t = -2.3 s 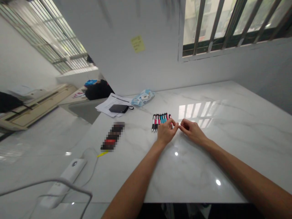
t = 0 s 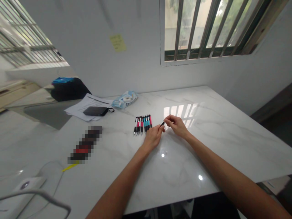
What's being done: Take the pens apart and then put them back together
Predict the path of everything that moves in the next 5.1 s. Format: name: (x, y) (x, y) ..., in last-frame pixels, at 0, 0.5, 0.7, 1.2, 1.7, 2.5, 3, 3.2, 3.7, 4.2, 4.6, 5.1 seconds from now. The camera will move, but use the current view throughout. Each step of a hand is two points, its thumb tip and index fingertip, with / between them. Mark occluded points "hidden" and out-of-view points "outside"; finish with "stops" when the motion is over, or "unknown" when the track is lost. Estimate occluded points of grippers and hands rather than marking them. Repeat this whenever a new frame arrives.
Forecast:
left hand: (163, 125)/(165, 132) (165, 125)/(167, 131) (166, 125)/(168, 131) (165, 125)/(169, 130) (160, 123)/(161, 124) (165, 122)/(168, 125) (165, 126)/(166, 128) (166, 125)/(167, 127) (166, 124)/(168, 122) unknown
right hand: (165, 120)/(165, 122) (166, 120)/(164, 117) (165, 121)/(165, 117) (166, 122)/(165, 117) (181, 114)/(179, 110) (165, 116)/(176, 122) (163, 118)/(164, 119) (162, 119)/(162, 116) (161, 121)/(161, 114) (161, 121)/(162, 115) (161, 120)/(162, 116) (161, 117)/(162, 113)

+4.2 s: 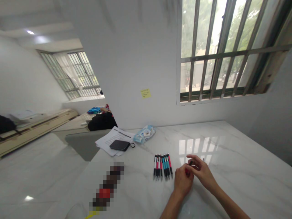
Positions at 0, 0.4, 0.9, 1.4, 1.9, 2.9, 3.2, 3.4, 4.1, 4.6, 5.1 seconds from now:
black pen top: hidden hidden (188, 158) (208, 147) (196, 153) (209, 162) stops
thin white pen refill: hidden hidden hidden hidden (194, 168) (218, 195) (226, 192) (217, 166) (216, 167) hidden hidden
right hand: (187, 167)/(187, 157) (188, 166)/(187, 158) (187, 162)/(187, 155) (208, 148)/(210, 145) (196, 156)/(197, 151) (224, 189)/(221, 183) (226, 188)/(226, 192) (219, 166)/(220, 169) (219, 169)/(216, 168) (198, 173)/(195, 166) (196, 173)/(195, 169)

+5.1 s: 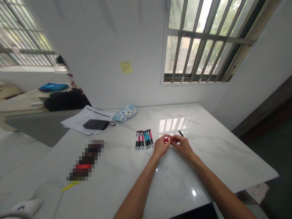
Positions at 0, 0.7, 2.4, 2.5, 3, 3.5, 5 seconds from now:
red pen with black grip: (167, 139) (162, 137) hidden (158, 134) (159, 134) (158, 132) (166, 129)
right hand: (170, 142)/(170, 140) (178, 147)/(170, 143) (176, 148)/(170, 147) (177, 145)/(171, 145) (177, 143)/(174, 140) (178, 138)/(174, 137) (179, 141)/(175, 139)

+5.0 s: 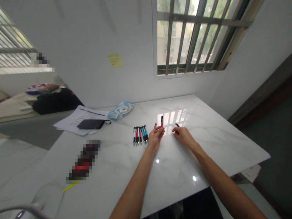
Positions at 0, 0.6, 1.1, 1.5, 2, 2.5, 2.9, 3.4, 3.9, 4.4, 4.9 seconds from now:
red pen with black grip: (162, 123) (155, 120) (140, 118) (155, 119) (175, 128) (184, 128) stops
left hand: (163, 128)/(161, 127) (158, 126)/(156, 125) (143, 123)/(143, 123) (156, 125)/(155, 125) (168, 131)/(167, 130) (160, 129)/(161, 128) (159, 129)/(163, 127) (163, 130)/(165, 127) (160, 130)/(162, 125) (155, 128)/(156, 124) (140, 126)/(141, 125)
right hand: (176, 133)/(172, 132) (179, 128)/(177, 127) (156, 133)/(152, 131) (160, 125)/(159, 122) (178, 128)/(178, 128) (186, 129)/(184, 128) (184, 128)/(182, 129) (165, 140)/(162, 140) (180, 128)/(176, 127) (177, 128)/(173, 127) (154, 137)/(154, 136)

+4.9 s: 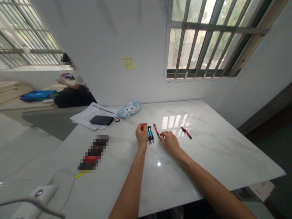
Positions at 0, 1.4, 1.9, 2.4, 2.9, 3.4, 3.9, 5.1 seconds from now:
red pen with black grip: (157, 131) (166, 132) (171, 132) (169, 132) (165, 132) (165, 135) (168, 139) (166, 140)
bunch of colored pens: (149, 134) (137, 133) (134, 137) stops
left hand: (147, 126)/(147, 125) (140, 134)/(140, 129) (166, 135)/(167, 136) (165, 134)/(166, 135) (163, 131)/(163, 131) (165, 139)/(166, 139) (167, 145)/(164, 144) (167, 145)/(163, 144)
right hand: (159, 137)/(159, 137) (167, 130)/(169, 136) (166, 130)/(168, 136) (166, 131)/(166, 129) (177, 129)/(173, 128) (165, 134)/(172, 135) (164, 134)/(168, 138) (165, 138)/(161, 130)

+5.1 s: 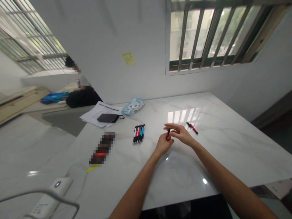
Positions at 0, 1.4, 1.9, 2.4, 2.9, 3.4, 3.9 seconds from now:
black pen top: (169, 131) (168, 130) (168, 129) (169, 129) (168, 125) (183, 116) (182, 124)
left hand: (171, 141)/(168, 140) (172, 139)/(168, 140) (174, 139)/(169, 140) (172, 141)/(169, 141) (174, 138)/(168, 139) (171, 133)/(167, 137) (170, 133)/(166, 136)
right hand: (169, 134)/(165, 126) (169, 134)/(165, 124) (168, 135)/(165, 125) (169, 134)/(167, 125) (169, 130)/(167, 119) (183, 119)/(182, 114) (185, 127)/(182, 122)

